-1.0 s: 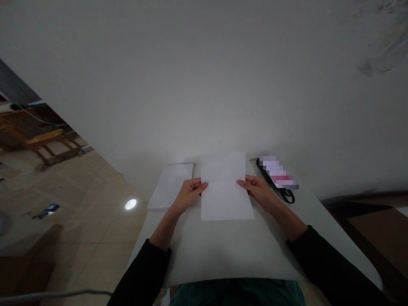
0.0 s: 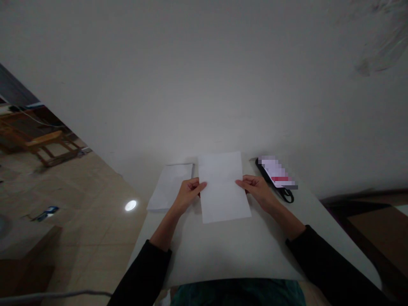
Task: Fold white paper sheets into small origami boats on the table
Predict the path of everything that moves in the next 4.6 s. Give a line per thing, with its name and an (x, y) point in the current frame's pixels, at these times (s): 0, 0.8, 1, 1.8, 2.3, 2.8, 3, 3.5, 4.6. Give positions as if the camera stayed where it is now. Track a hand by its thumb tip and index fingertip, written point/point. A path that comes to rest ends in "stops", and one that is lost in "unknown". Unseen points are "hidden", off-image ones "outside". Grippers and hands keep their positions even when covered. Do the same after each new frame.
white paper sheet: (223, 186) (226, 192) (227, 193) (227, 193) (228, 188) (232, 183) (227, 193) (232, 203) (224, 193)
right hand: (237, 181)/(241, 187) (230, 187)/(233, 190) (228, 192)/(228, 192) (228, 190)/(225, 193) (230, 186)/(228, 187) (236, 181)/(235, 185) (230, 187)/(228, 189) (232, 190)/(229, 187) (227, 192)/(227, 190)

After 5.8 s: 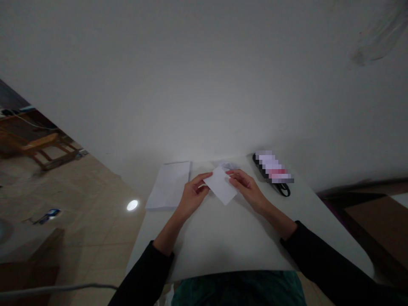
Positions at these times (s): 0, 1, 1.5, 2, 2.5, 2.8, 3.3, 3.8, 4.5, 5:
white paper sheet: (221, 184) (221, 179) (208, 174) (218, 174) (221, 177) (225, 179) (210, 177) (209, 178) (218, 192) (221, 188)
left hand: (211, 187)/(212, 174) (210, 184)/(221, 180) (207, 179)/(211, 181) (213, 183)/(216, 189) (221, 187)/(216, 196) (223, 189)/(222, 190) (211, 182)/(218, 189) (204, 180)/(202, 168) (212, 204)/(216, 199) (217, 194)/(216, 191)
right hand: (230, 180)/(227, 175) (229, 186)/(232, 169) (224, 195)/(220, 194) (233, 177)/(230, 180) (235, 175)/(234, 186) (235, 175)/(234, 185) (227, 186)/(225, 187) (226, 189)/(224, 187) (230, 181)/(228, 180) (228, 186)/(229, 181)

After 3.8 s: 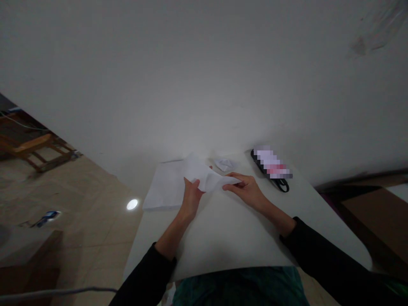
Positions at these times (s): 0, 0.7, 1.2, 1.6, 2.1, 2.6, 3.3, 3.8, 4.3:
white paper sheet: (207, 177) (216, 191) (219, 186) (221, 188) (224, 188) (224, 184) (223, 182) (216, 176) (210, 188)
left hand: (201, 179)/(200, 166) (210, 203)/(214, 198) (215, 192)/(214, 189) (220, 188)/(212, 194) (222, 186)/(213, 190) (226, 187)/(195, 169) (221, 184)/(218, 180) (219, 182)/(200, 170) (196, 175)/(202, 180)
right hand: (224, 187)/(222, 185) (228, 179)/(226, 178) (226, 184)/(227, 178) (226, 180)/(233, 181) (228, 178)/(235, 181) (230, 176)/(237, 179) (226, 179)/(229, 185) (229, 180)/(226, 181) (219, 189)/(220, 180)

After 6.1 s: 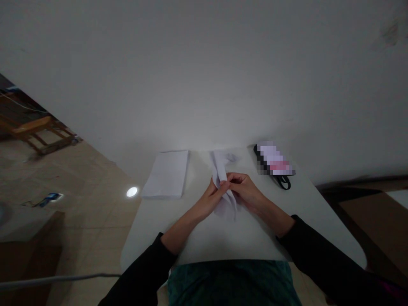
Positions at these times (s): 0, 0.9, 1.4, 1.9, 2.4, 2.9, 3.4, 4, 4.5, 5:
white paper sheet: (224, 185) (220, 202) (219, 179) (221, 178) (221, 179) (215, 209) (215, 206) stops
left hand: (228, 182)/(229, 175) (218, 186)/(216, 181) (208, 171)/(208, 173) (212, 173)/(213, 179) (210, 180)/(201, 181) (212, 227)/(216, 221) (213, 222)/(212, 228) (215, 222)/(222, 211) (217, 223)/(221, 210) (217, 225)/(222, 214)
right hand: (222, 184)/(228, 185) (233, 182)/(234, 189) (221, 181)/(220, 180) (228, 175)/(227, 177) (227, 176)/(232, 173) (235, 222)/(226, 221) (229, 209)/(234, 217) (225, 204)/(231, 211) (225, 201)/(228, 210) (225, 199)/(229, 209)

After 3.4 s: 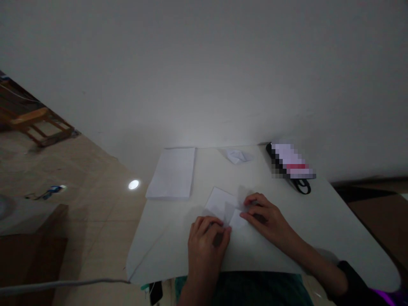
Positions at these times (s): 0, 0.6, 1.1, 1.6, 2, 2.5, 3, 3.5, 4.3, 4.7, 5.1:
white paper sheet: (227, 210) (228, 208) (228, 209) (228, 209) (228, 209) (232, 209) (232, 221) (232, 229) (230, 232) (229, 231) (228, 206)
left hand: (226, 227)/(225, 234) (228, 228)/(235, 215) (230, 229)/(233, 214) (230, 230)/(235, 219) (231, 232)/(236, 220) (231, 232)/(238, 222) (213, 268)/(239, 242) (208, 253)/(228, 247) (220, 237)/(220, 241) (223, 231)/(219, 233) (225, 206)/(220, 204)
right hand: (243, 214)/(249, 222) (238, 208)/(245, 216) (238, 204)/(240, 214) (237, 202)/(241, 213) (237, 203)/(242, 214) (242, 236)/(232, 222) (252, 238)/(239, 226) (253, 240)/(240, 229) (249, 250)/(234, 241) (247, 255)/(232, 241) (241, 225)/(230, 211)

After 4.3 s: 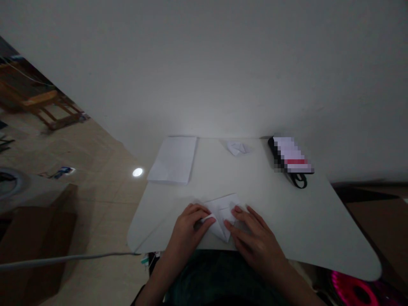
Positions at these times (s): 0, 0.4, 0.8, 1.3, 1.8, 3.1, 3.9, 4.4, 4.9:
white paper sheet: (222, 216) (222, 215) (223, 193) (226, 180) (227, 177) (224, 175) (228, 171) stops
left hand: (213, 220)/(213, 223) (216, 215)/(212, 216) (220, 193)/(216, 191) (225, 181)/(220, 176) (225, 176)/(223, 171) (213, 171)/(218, 168) (227, 175)/(225, 166) (228, 176)/(227, 159) (228, 174)/(230, 168)
right hand: (238, 233)/(225, 224) (237, 237)/(224, 224) (234, 211)/(225, 198) (231, 197)/(218, 191) (231, 195)/(221, 188) (238, 185)/(225, 184) (232, 170)/(231, 160) (233, 170)/(233, 163) (233, 173)/(227, 170)

